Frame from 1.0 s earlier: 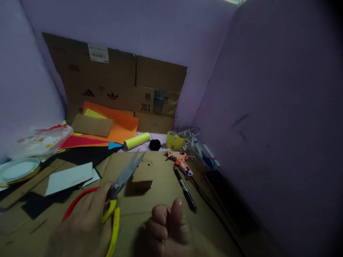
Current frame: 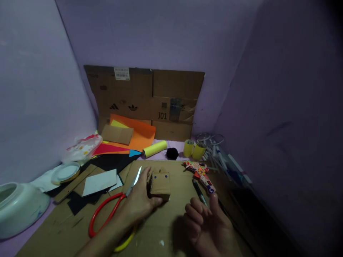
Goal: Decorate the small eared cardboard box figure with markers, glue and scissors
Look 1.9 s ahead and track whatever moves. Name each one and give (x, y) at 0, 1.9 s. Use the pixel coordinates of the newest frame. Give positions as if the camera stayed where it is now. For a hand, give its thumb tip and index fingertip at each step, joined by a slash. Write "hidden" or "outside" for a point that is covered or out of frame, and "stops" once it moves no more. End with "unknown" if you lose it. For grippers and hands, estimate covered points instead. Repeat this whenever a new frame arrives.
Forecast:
small eared cardboard box figure: (160, 184) (192, 199)
right hand: (211, 196)/(202, 216) (313, 219)/(280, 232)

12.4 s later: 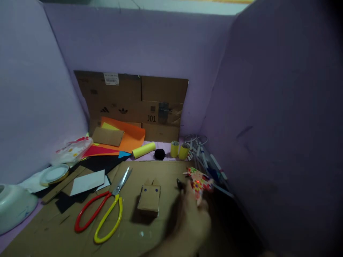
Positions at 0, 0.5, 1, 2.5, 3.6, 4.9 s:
colorful patterned glue gun: (198, 182) (193, 166) (192, 170) stops
left hand: (200, 205)/(188, 180) (206, 183)/(187, 166) (133, 211)/(131, 186) unknown

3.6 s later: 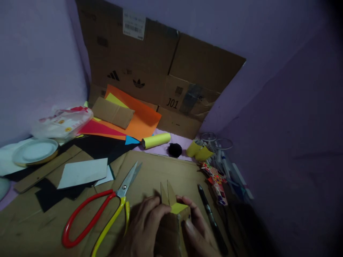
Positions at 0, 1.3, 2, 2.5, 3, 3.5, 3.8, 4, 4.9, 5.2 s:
small eared cardboard box figure: (174, 227) (177, 224) (185, 211) (169, 227) (164, 231) (167, 231) (171, 237) (170, 237) stops
left hand: (151, 248)/(170, 210) (157, 237)/(162, 200) (150, 210)/(150, 196) (160, 238)/(162, 198) (164, 239)/(167, 203) (166, 252)/(164, 201) (171, 255)/(163, 200) outside/(161, 198) outside/(162, 200) outside/(163, 201)
right hand: (189, 221)/(184, 201) (196, 222)/(185, 198) (174, 233)/(192, 192) (159, 244)/(175, 203) (161, 246)/(172, 207) (164, 255)/(178, 205) outside outside/(181, 255) outside/(175, 237) (173, 256)/(173, 235)

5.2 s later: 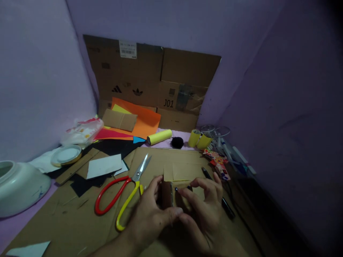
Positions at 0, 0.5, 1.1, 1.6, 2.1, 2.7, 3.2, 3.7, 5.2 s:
left hand: (183, 208)/(170, 177) (183, 207)/(170, 176) (184, 209)/(171, 177) (182, 206)/(170, 176) (171, 196)/(167, 173) stops
right hand: (182, 211)/(180, 194) (182, 211)/(180, 194) (182, 210)/(179, 194) (193, 204)/(197, 175) (174, 211)/(188, 168) (174, 212)/(187, 173) stops

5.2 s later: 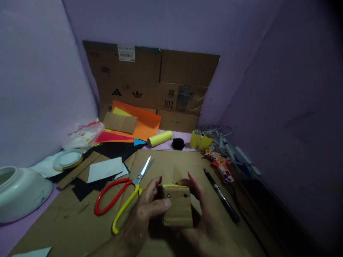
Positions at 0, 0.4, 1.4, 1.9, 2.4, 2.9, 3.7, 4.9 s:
small eared cardboard box figure: (177, 206) (181, 197) (180, 198) (163, 179) (169, 182) (166, 177) (165, 173) (165, 173)
tiny white scrap: hidden hidden hidden (173, 230) (173, 230) (174, 222) (176, 211) (176, 221)
left hand: (169, 198)/(170, 178) (170, 201)/(168, 175) (152, 173)/(148, 166) (164, 185)/(156, 166) (166, 181)/(165, 171) (164, 180)/(164, 180) (181, 215)/(176, 219) (172, 222)/(174, 227)
right hand: (175, 218)/(188, 175) (175, 212)/(190, 170) (173, 215)/(189, 171) (192, 199)/(206, 165) (176, 224)/(168, 225) (176, 228)/(169, 231) (174, 209)/(179, 214) (176, 222)/(178, 199)

